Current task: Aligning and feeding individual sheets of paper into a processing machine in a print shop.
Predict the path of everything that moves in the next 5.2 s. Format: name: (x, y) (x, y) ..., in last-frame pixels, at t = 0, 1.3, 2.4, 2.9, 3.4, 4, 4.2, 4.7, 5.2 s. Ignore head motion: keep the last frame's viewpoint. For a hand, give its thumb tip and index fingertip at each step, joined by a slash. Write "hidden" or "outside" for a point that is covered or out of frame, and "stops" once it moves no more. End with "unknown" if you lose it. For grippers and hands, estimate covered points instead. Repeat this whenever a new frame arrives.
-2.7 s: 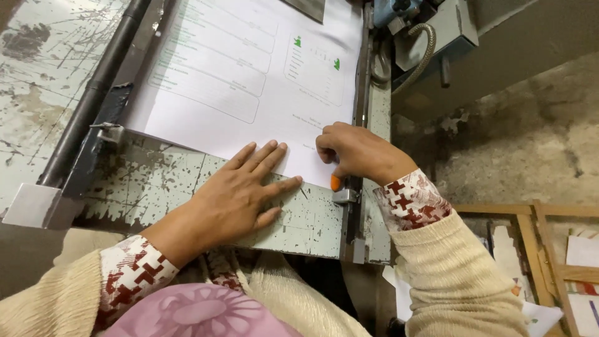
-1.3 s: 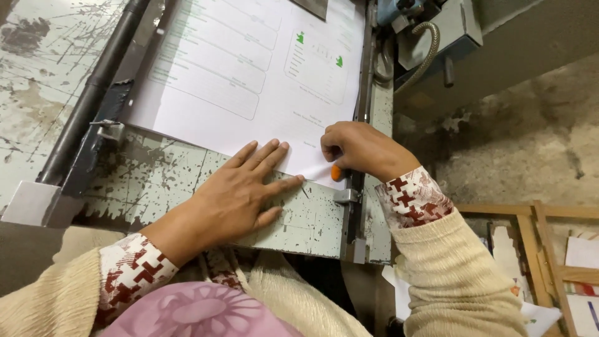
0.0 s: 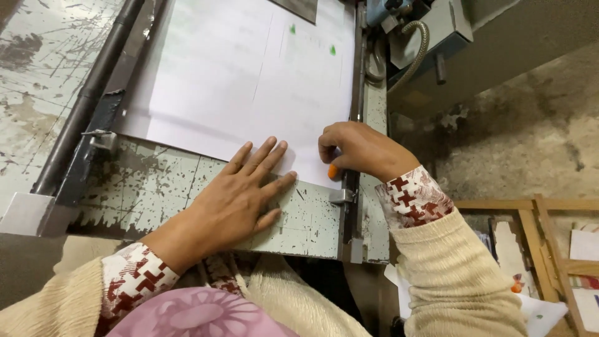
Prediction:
left hand: (286, 211)/(298, 172) (287, 214)/(301, 174) (286, 213)/(301, 174) (286, 213)/(303, 177) (287, 214)/(297, 170) (285, 213)/(298, 166) (284, 212)/(293, 163) (275, 218)/(289, 165) (273, 217)/(290, 176)
right hand: (336, 170)/(332, 164) (332, 162)/(331, 163) (336, 176)/(330, 161) (330, 159)/(326, 163) (333, 158)/(325, 164) (326, 161)/(326, 164) (329, 157)/(326, 165) (334, 148)/(326, 141) (370, 138)/(363, 131)

